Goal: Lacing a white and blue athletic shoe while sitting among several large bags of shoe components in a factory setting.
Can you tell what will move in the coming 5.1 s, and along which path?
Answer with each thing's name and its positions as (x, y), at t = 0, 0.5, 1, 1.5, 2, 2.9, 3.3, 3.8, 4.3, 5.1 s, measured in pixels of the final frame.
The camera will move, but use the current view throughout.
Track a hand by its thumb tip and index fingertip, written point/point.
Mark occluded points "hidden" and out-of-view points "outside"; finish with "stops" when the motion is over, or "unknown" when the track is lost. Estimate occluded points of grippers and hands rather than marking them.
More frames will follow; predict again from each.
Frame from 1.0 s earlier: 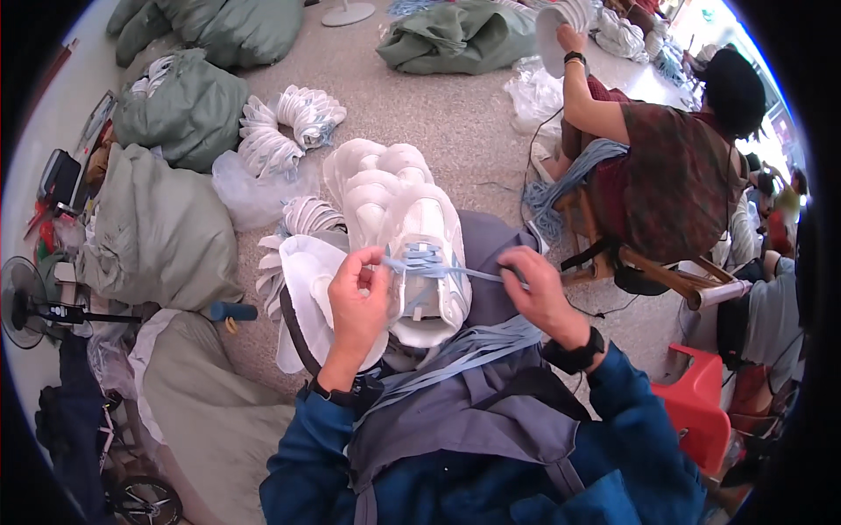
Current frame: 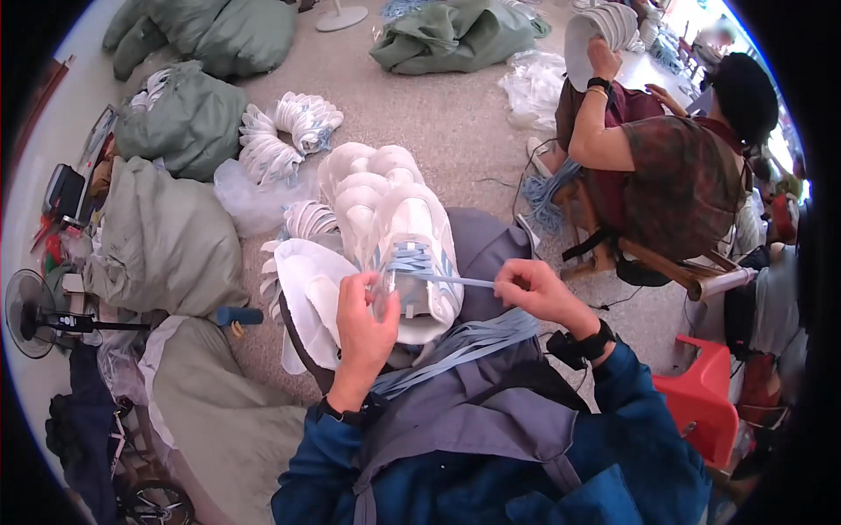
white and blue shoe upper: (414, 259) (410, 260) (409, 259) (411, 265) (420, 257) (425, 244) (426, 259) stops
light blue shoelace: (414, 262) (409, 261) (404, 263) (407, 273) (418, 268) (402, 275) (394, 278) (419, 276) (412, 277) (393, 274)
left hand: (395, 296)/(379, 281) (369, 312)/(391, 309) (362, 317)/(386, 319) (382, 294)/(397, 282) (405, 282)/(419, 270) (395, 294)/(418, 282) (389, 294)/(413, 282) (393, 287)/(414, 277) (395, 290)/(411, 282) (412, 293)/(417, 277)
right hand: (498, 289)/(503, 295) (440, 287)/(440, 279) (440, 291)/(439, 282) (438, 308)/(441, 297) (447, 334)/(446, 325) (286, 297)/(298, 312) (403, 285)/(409, 283) (479, 282)/(481, 280) (525, 294)/(532, 292) (422, 277)/(419, 269)

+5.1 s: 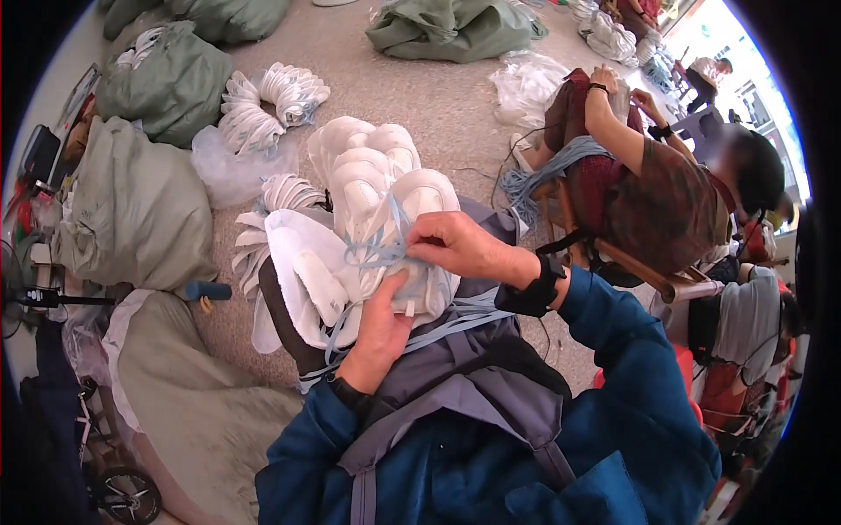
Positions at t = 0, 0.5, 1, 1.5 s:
right hand: (415, 256)/(413, 247) (422, 265)/(418, 259) (425, 263)/(423, 259) (429, 278)/(441, 271)

